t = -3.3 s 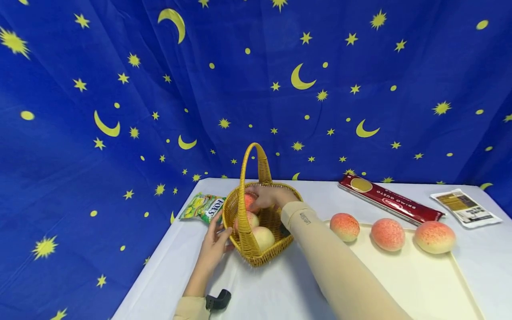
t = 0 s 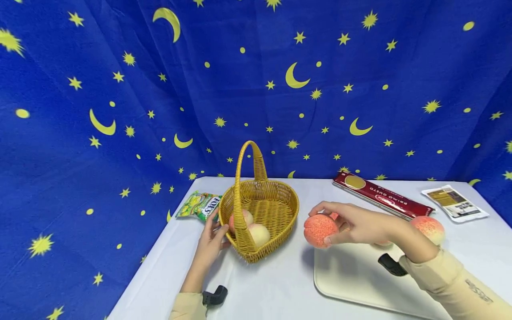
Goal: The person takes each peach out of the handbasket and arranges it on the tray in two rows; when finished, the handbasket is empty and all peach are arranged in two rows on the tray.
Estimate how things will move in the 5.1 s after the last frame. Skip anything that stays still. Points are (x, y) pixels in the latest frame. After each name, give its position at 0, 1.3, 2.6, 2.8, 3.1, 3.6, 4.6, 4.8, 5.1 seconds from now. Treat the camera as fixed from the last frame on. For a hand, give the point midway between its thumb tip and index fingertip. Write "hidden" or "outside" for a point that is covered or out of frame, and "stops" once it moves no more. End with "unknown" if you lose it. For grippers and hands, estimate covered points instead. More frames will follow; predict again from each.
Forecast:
red peach: (320, 231) (339, 266) stops
right hand: (315, 232) (336, 264) (329, 246) (317, 233) (288, 215) (244, 200) (235, 204) (236, 208) (239, 217)

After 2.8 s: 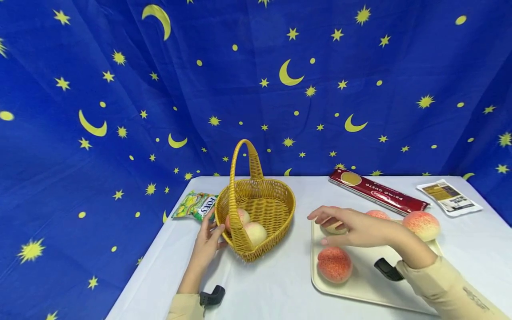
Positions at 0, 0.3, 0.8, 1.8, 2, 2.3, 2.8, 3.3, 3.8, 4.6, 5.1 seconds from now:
pink peach: (238, 220) (238, 220) (238, 220) (238, 220) (237, 220) (237, 220) (239, 216) (248, 208) (259, 200) (290, 203) (324, 210)
right hand: (313, 231) (284, 214) (240, 199) (231, 204) (232, 207) (235, 216) (233, 218) (239, 208) (252, 199) (284, 201) (320, 208)

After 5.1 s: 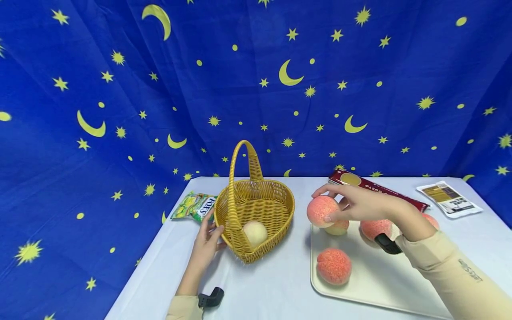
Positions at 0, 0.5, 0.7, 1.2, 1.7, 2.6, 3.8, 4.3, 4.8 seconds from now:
pink peach: (323, 212) (350, 230) (358, 238) (370, 250) (373, 259) (375, 272) (391, 278) (391, 283) (391, 283)
right hand: (319, 210) (346, 229) (353, 235) (367, 245) (369, 253) (373, 264) (388, 269) (386, 273) (388, 274)

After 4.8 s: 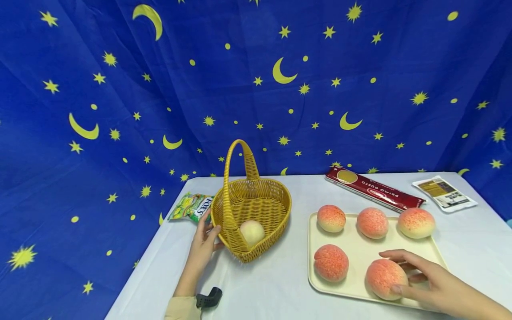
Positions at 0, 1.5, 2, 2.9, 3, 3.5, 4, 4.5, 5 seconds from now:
pale yellow peach: (251, 232) (251, 232) (251, 232) (252, 231) (251, 230) (251, 222) (258, 217) (271, 212) (284, 212)
right hand: (384, 270) (252, 204) (240, 214) (238, 231) (240, 232) (241, 224) (248, 217) (263, 211) (276, 211)

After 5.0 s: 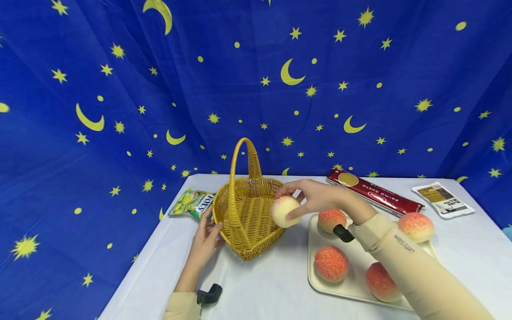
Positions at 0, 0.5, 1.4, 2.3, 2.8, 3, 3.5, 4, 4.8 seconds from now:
pale yellow peach: (286, 212) (316, 216) (383, 234) (421, 258) (424, 269) (424, 274) (425, 278) (430, 284) (435, 289)
right hand: (279, 210) (311, 213) (381, 231) (418, 252) (420, 262) (420, 265) (421, 270) (426, 270) (429, 274)

